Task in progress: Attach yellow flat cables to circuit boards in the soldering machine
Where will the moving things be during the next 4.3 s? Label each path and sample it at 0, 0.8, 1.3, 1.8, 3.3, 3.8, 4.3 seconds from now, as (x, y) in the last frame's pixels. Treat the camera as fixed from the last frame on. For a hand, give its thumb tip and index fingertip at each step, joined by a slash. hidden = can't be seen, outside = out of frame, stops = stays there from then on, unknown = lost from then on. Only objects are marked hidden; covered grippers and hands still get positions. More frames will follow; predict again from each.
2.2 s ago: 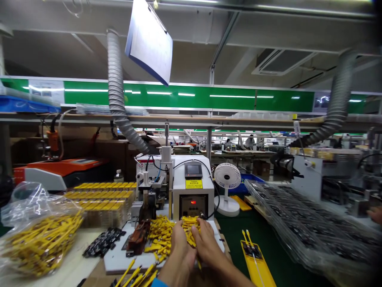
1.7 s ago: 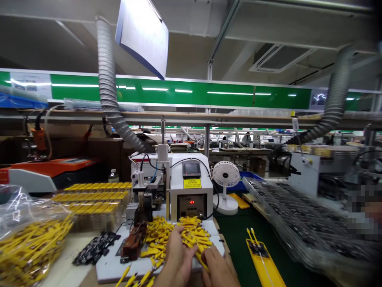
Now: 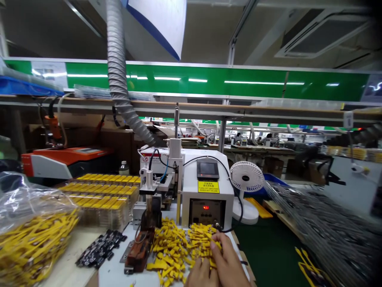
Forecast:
bunch of yellow flat cables: (202, 241) (189, 225) stops
black circuit board panel: hidden hidden hidden (112, 245) (145, 254) (146, 244) (148, 245)

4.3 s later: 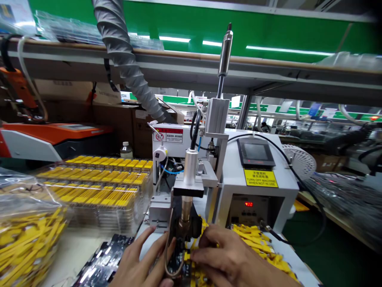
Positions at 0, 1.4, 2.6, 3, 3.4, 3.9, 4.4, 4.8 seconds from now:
left hand: (168, 270)/(175, 242) (165, 267)/(175, 242) (171, 270)/(186, 258) unknown

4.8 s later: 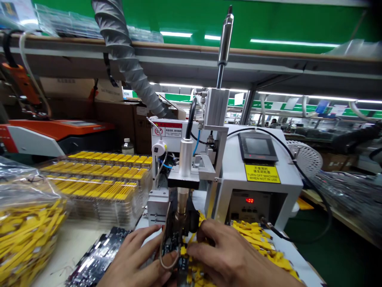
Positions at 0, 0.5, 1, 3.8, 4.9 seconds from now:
black circuit board panel: (175, 256) (175, 257) (172, 260) (172, 266) (172, 267)
yellow flat cable: (185, 250) (185, 251) (185, 251) (191, 267) (191, 267)
yellow flat cable: hidden hidden hidden (208, 235) (199, 241)
left hand: (161, 263)/(177, 254) (162, 264)/(174, 242) (163, 270)/(174, 238) (159, 282)/(168, 248) (158, 281)/(168, 246)
right hand: (197, 254)/(189, 256) (198, 252)/(190, 256) (198, 253)/(192, 259) (222, 242)/(212, 242) (202, 247)/(201, 256)

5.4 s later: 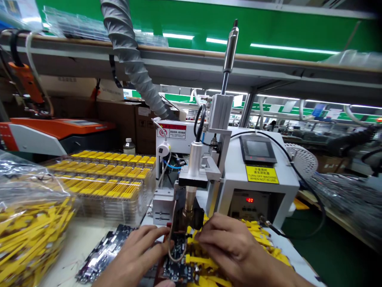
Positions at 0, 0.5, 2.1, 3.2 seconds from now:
right hand: (204, 244)/(193, 246) (204, 253)/(191, 253) stops

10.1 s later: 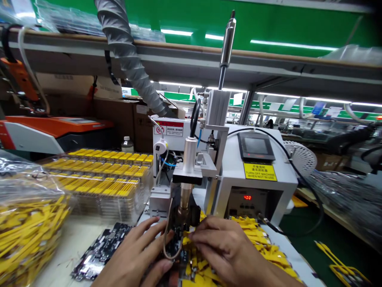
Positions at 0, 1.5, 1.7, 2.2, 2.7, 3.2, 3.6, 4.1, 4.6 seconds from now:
left hand: (163, 259)/(176, 232) (165, 255)/(181, 240) (164, 259)/(185, 240) (165, 258)/(183, 245) (167, 256)/(181, 253) (170, 255)/(183, 244) (171, 257)/(184, 244) (166, 258)/(178, 230) (166, 260)/(176, 229)
right hand: (198, 242)/(185, 245) (200, 248)/(186, 255) (200, 251)/(188, 253) (201, 251)/(186, 252) (202, 251)/(189, 251) (201, 246)/(186, 249) (199, 248)/(187, 249) (202, 248)/(186, 250) (207, 248)/(189, 253)

